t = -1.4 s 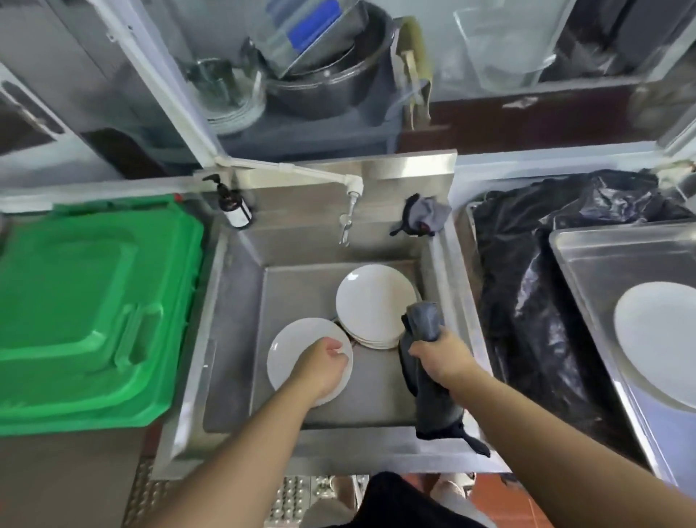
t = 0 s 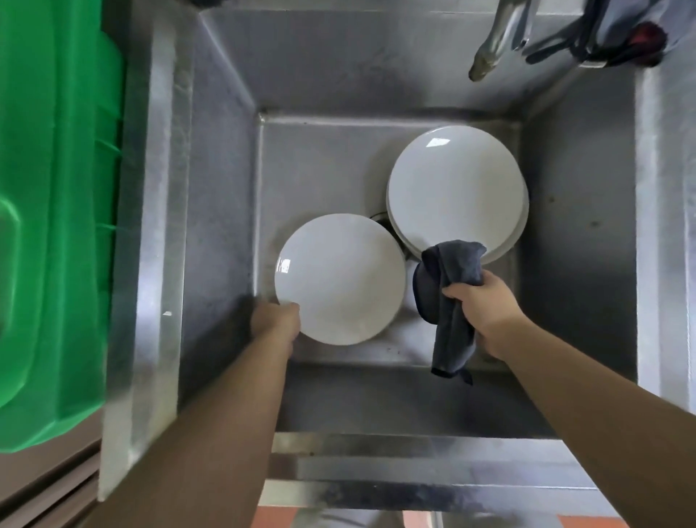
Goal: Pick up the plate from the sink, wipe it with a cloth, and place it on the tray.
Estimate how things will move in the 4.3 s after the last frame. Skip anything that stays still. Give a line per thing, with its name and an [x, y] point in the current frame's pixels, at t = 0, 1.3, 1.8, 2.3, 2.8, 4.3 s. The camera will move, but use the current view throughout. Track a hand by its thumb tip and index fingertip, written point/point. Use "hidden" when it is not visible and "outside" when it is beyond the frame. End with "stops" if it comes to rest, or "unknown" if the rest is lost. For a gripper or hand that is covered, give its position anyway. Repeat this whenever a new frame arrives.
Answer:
white round plate: [340, 279] [297, 311] [259, 250] hidden hidden hidden
dark gray cloth: [450, 305] [471, 316] [593, 241] hidden hidden hidden
left hand: [291, 308]/[280, 308] [260, 332]/[259, 312] [155, 269]/[181, 249] unknown
right hand: [445, 288]/[449, 280] [474, 299]/[475, 279] outside/[628, 109] unknown

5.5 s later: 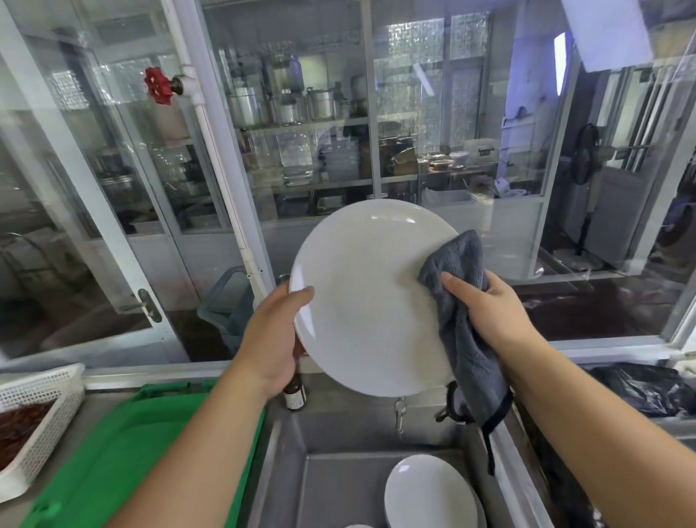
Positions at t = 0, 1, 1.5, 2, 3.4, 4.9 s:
white round plate: [381, 297] [378, 296] [383, 317] [382, 300] [372, 294] [385, 284]
dark gray cloth: [468, 327] [421, 379] [479, 339] [434, 364] [416, 335] [446, 340]
left hand: [312, 289]/[322, 278] [326, 333]/[328, 319] [319, 307]/[327, 309] [334, 319]/[344, 314] [330, 312]/[340, 307] [364, 327]/[365, 308]
right hand: [443, 273]/[444, 274] [418, 321]/[408, 326] [441, 286]/[439, 289] [440, 310]/[441, 316] [379, 345]/[375, 299] [452, 290]/[453, 284]

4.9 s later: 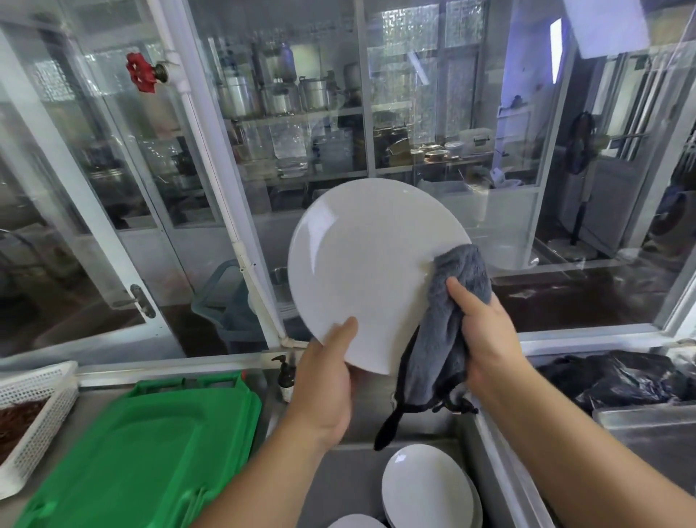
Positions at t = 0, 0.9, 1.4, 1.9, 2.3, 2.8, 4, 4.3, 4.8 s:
white round plate: [378, 277] [388, 300] [395, 301] [388, 348] [368, 318] [405, 337] [412, 364] [413, 361] [367, 337]
dark gray cloth: [440, 332] [430, 368] [475, 327] [464, 368] [480, 382] [481, 389] [495, 315] [498, 309] [526, 310]
left hand: [358, 321]/[358, 301] [328, 318]/[338, 306] [318, 310]/[336, 315] [340, 347]/[344, 339] [314, 329]/[319, 320] [325, 361]/[356, 326] [339, 345]/[358, 339] [356, 350]/[368, 342] [324, 341]/[328, 321]
right hand: [447, 282]/[447, 276] [438, 321]/[436, 316] [461, 290]/[466, 274] [484, 311]/[468, 313] [483, 317]/[464, 334] [486, 317]/[450, 340] [486, 336]/[461, 332] [491, 321]/[461, 322] [570, 269]/[525, 276]

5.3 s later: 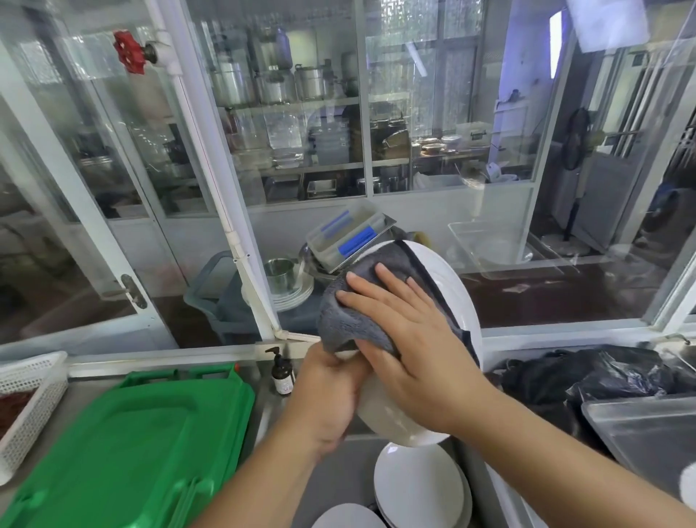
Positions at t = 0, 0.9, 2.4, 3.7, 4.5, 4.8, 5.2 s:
white round plate: [411, 343] [374, 327] [370, 290] [365, 309] [354, 313] [372, 324] [352, 317]
dark gray cloth: [378, 299] [406, 291] [468, 314] [359, 328] [364, 327] [350, 292] [430, 295]
left hand: [381, 345]/[386, 322] [367, 336]/[365, 318] [310, 304]/[324, 289] [344, 323]/[345, 299] [332, 319]/[335, 298] [345, 330]/[342, 307] [319, 331]/[324, 307]
right hand: [359, 336]/[336, 294] [389, 253]/[373, 224] [465, 246]/[456, 266] [346, 316]/[342, 273] [347, 303]/[322, 274] [318, 260]/[309, 250] [409, 225]/[400, 243]

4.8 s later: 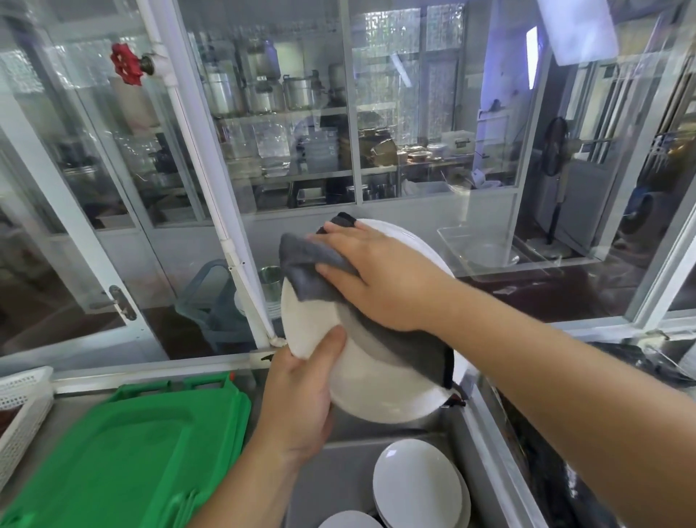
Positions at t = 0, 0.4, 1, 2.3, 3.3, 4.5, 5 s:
white round plate: [375, 324] [355, 318] [349, 297] [399, 353] [404, 383] [686, 470] outside
dark gray cloth: [353, 294] [428, 295] [407, 358] [489, 392] [483, 448] outside outside
left hand: [350, 330]/[346, 309] [325, 332]/[328, 309] [346, 325]/[336, 307] [354, 385]/[362, 381] [317, 362]/[338, 365] [584, 415]/[591, 416] outside
right hand: [323, 264]/[312, 254] [406, 229]/[399, 246] [419, 323]/[404, 340] [476, 297]/[448, 322] [479, 373]/[453, 374] outside outside

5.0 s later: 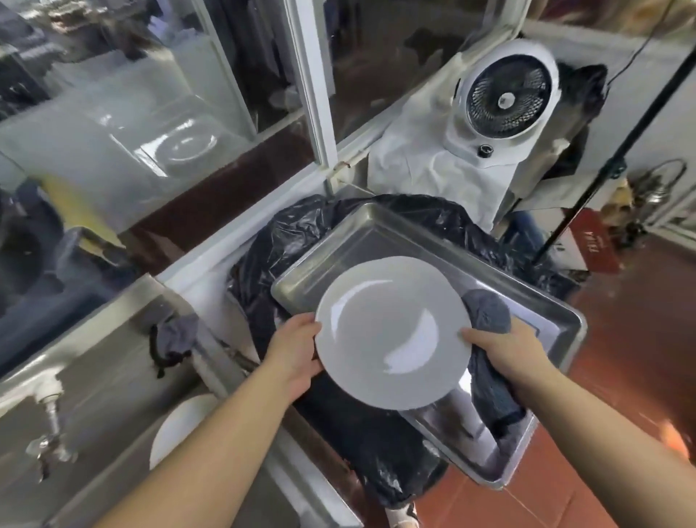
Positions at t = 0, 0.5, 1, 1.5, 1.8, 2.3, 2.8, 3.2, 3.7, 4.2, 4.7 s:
white round plate: [393, 332] [410, 313] [399, 302] [396, 304] [399, 305] [396, 304] [400, 306] [400, 306] hidden hidden hidden
dark gray cloth: [490, 359] [484, 340] [464, 325] [459, 322] [474, 327] [457, 329] [332, 375] [224, 456] outside outside outside
left hand: [326, 331]/[330, 318] [359, 316]/[367, 298] [346, 303]/[356, 287] [343, 305]/[361, 288] [344, 304]/[355, 292] [358, 319]/[360, 303] [272, 374]/[262, 351] [150, 522]/[142, 495] outside outside outside
right hand: [461, 331]/[471, 325] [466, 317]/[476, 321] [454, 310]/[459, 311] [453, 312]/[457, 309] [472, 304]/[476, 305] [448, 305]/[454, 309] [314, 349]/[313, 345] [200, 437]/[210, 431] outside/[152, 527] outside outside

